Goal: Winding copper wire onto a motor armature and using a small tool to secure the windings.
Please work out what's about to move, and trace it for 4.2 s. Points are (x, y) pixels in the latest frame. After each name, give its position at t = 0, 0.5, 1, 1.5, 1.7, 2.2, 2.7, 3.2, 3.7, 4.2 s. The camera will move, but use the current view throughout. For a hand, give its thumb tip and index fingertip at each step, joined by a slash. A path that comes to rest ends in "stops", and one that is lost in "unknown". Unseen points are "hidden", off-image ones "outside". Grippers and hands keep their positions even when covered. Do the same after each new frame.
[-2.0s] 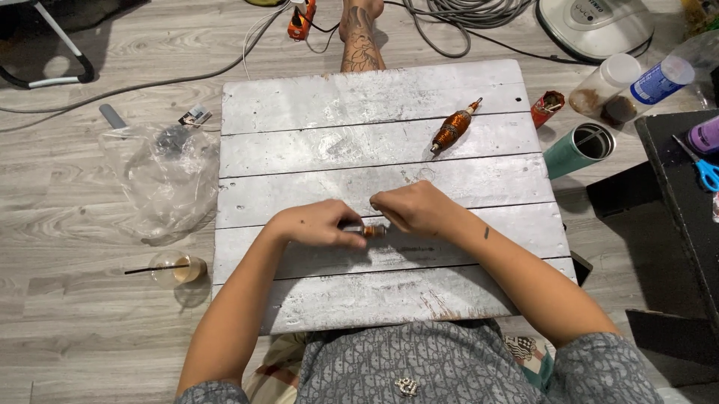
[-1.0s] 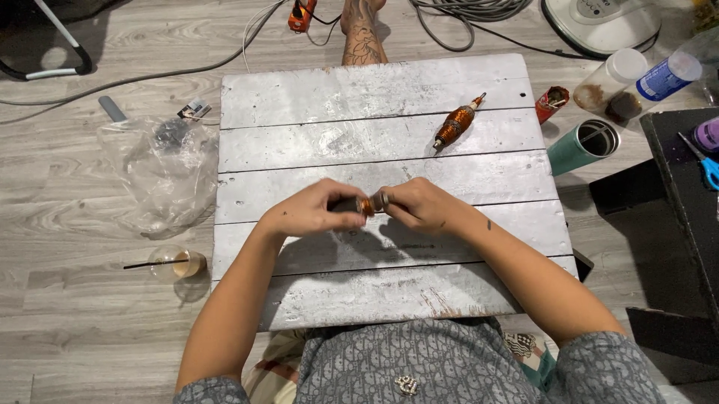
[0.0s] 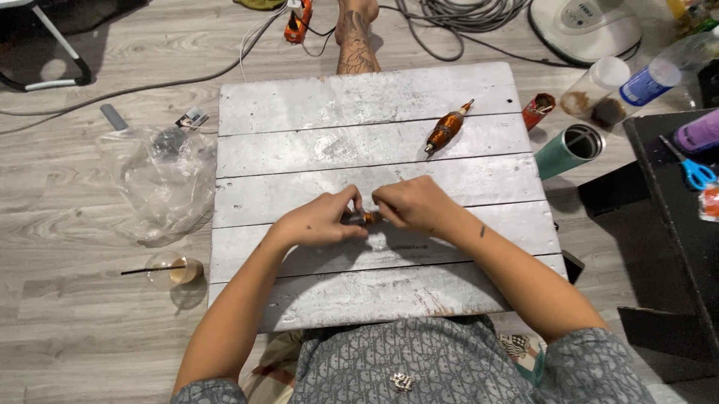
dark motor armature with partial copper windings: (358, 219) (359, 211) (364, 210) (363, 186) (363, 185) (320, 163) (324, 170) (323, 172) (301, 164) (237, 145)
thin copper wire strand: hidden hidden hidden hidden hidden hidden (361, 172) (353, 171) (372, 142) (385, 136)
left hand: (365, 236)/(355, 213) (369, 229)/(358, 200) (371, 225)/(364, 201) (376, 190)/(371, 200) (373, 183)/(372, 201) (324, 157)/(335, 166) (325, 160)/(337, 169) (319, 156)/(334, 163) (295, 143)/(310, 150) (217, 123)/(236, 126)
right hand: (381, 199)/(381, 203) (384, 197)/(383, 202) (380, 192)/(386, 199) (382, 188)/(380, 190) (379, 193)/(377, 193) (417, 154)/(399, 126) (374, 179)/(369, 168) (380, 178)/(365, 172) (413, 155)/(386, 143) (411, 137)/(412, 140)

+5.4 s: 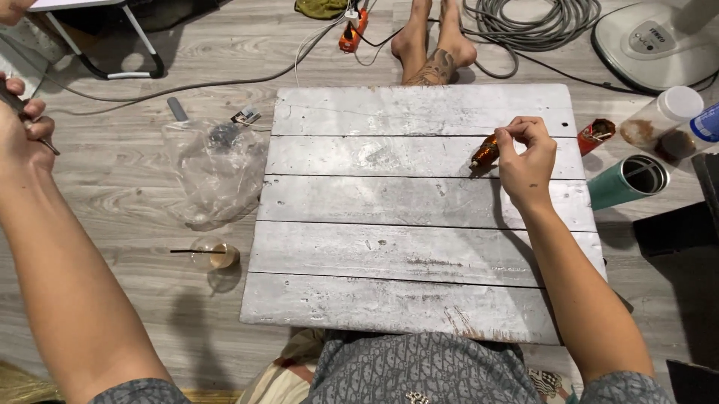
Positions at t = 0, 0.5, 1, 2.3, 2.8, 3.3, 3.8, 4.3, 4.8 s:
dark motor armature with partial copper windings: (13, 107) hidden hidden (391, 190) (392, 199) (391, 208) (389, 192) (374, 173) (395, 223)
thin copper wire strand: hidden hidden (426, 119) hidden hidden hidden hidden (399, 188) hidden
right hand: (500, 132)/(501, 140) (513, 132)/(512, 134) (503, 135)/(501, 137) (418, 196)/(424, 215) (410, 211)/(409, 210) (419, 202)/(421, 211) (409, 206)/(408, 209) (413, 199)/(406, 201) (418, 196)/(413, 199)

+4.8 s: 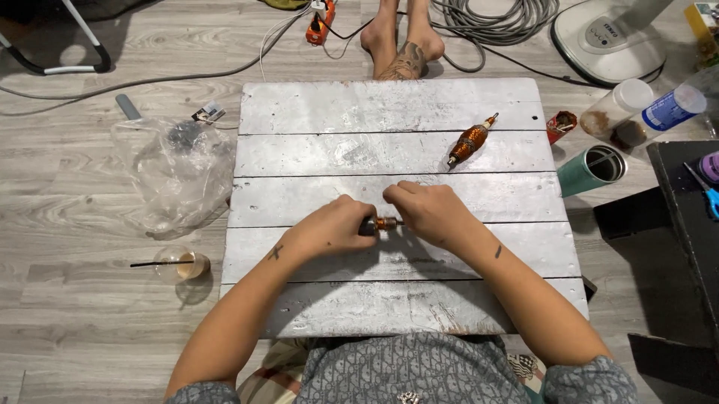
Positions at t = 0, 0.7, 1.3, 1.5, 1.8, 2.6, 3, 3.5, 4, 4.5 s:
dark motor armature with partial copper windings: (372, 224) (371, 223) (358, 204) (371, 227) (365, 206) (372, 230) (368, 202) (334, 174) (339, 182) (336, 184)
thin copper wire strand: hidden hidden hidden hidden hidden hidden hidden (375, 189) (364, 191) (362, 198)
left hand: (374, 238)/(366, 232) (372, 235)/(372, 226) (369, 214)/(370, 215) (372, 234)/(366, 243) (370, 218)/(364, 225) (379, 242)/(368, 244) (379, 206)/(380, 208) (339, 171)/(351, 174) (340, 175)/(354, 182) (334, 170)/(352, 179)
right hand: (394, 196)/(389, 200) (396, 192)/(393, 196) (391, 205)/(388, 211) (394, 201)/(397, 212) (386, 209)/(388, 215) (398, 210)/(392, 219) (391, 216)/(394, 220) (393, 220)/(387, 211) (373, 215)/(366, 189) (374, 216)/(373, 204)

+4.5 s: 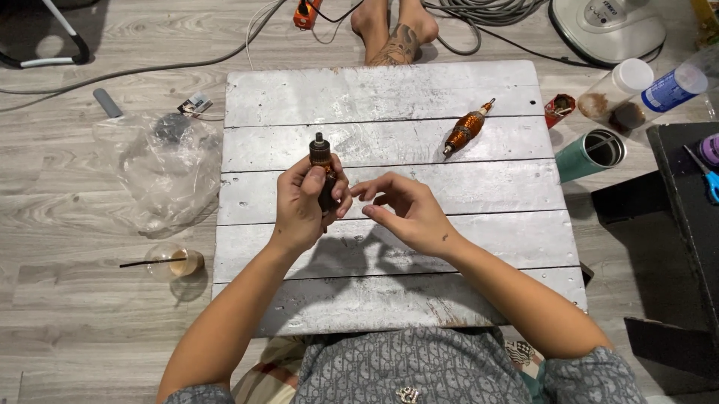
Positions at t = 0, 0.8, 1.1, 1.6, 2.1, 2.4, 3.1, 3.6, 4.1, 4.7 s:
dark motor armature with partial copper windings: (324, 177) (333, 183) (337, 181) (347, 184) (338, 181) (332, 178) (331, 180) (341, 187) stops
thin copper wire strand: (352, 191) (358, 208) (371, 186) (368, 196) (368, 195) (370, 189) (369, 199) (379, 199) (382, 197) (376, 200)
left hand: (320, 163)/(340, 171) (329, 166)/(348, 175) (337, 162)/(354, 175) (344, 166)/(362, 181) (337, 163)/(356, 178) (329, 160)/(348, 172) (326, 158)/(345, 170) (338, 164)/(356, 176) stops
right hand: (364, 209)/(363, 197) (358, 211)/(360, 206) (384, 190)/(381, 186) (368, 200)/(371, 187) (379, 196)/(381, 192) (386, 193)/(387, 191) (383, 205)/(385, 202) (392, 189)/(395, 196) (395, 189)/(392, 187) (392, 196)/(389, 210)

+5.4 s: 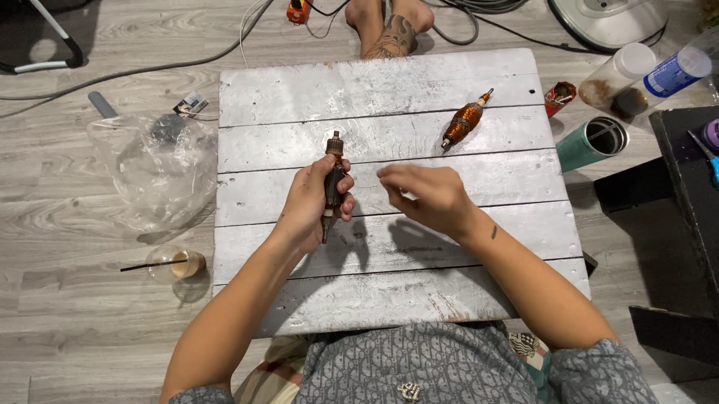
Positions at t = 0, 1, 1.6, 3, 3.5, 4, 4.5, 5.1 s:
dark motor armature with partial copper windings: (333, 183) (335, 183) (326, 172) (312, 154) (350, 181) (373, 220) (345, 185) (360, 211)
thin copper wire strand: (368, 177) (385, 180) (365, 188) (374, 161) hidden hidden hidden hidden
left hand: (328, 155)/(346, 167) (333, 155)/(348, 168) (321, 150)/(338, 161) (311, 141)/(326, 154) (364, 179)/(364, 184) (382, 231)/(375, 202) (362, 198)/(355, 190) (370, 223)/(365, 222)
right hand: (387, 187)/(383, 183) (394, 184)/(401, 183) (384, 186)/(389, 190) (408, 155)/(396, 159) (376, 191)/(373, 186) (397, 185)/(394, 190) (381, 203)/(381, 212) (388, 212)/(384, 211)

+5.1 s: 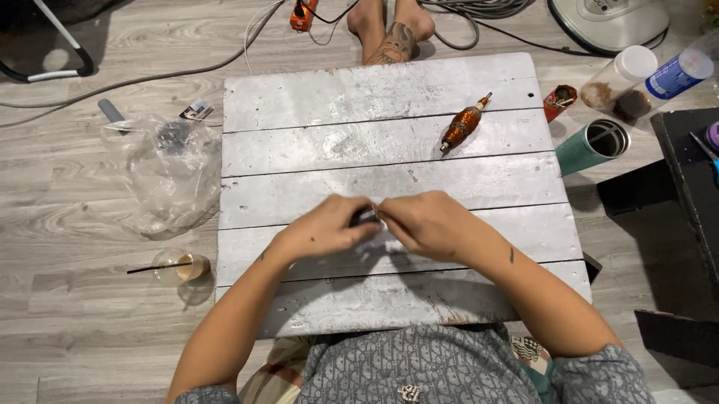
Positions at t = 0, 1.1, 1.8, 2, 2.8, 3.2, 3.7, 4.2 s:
dark motor armature with partial copper windings: (363, 215) (365, 181) (365, 184) (365, 186) (365, 201) (367, 212) (359, 172) (368, 189)
left hand: (372, 227)/(368, 226) (376, 194)/(366, 174) (373, 196)/(365, 184) (367, 199)/(368, 184) (369, 211)/(372, 194) (378, 222)/(370, 208) (366, 182)/(363, 166) (375, 198)/(367, 190)
right hand: (390, 216)/(386, 216) (396, 196)/(390, 197) (392, 199)/(386, 199) (393, 193)/(389, 194) (397, 191)/(379, 191) (396, 198)/(382, 200) (391, 183)/(388, 188) (389, 196)/(385, 199)

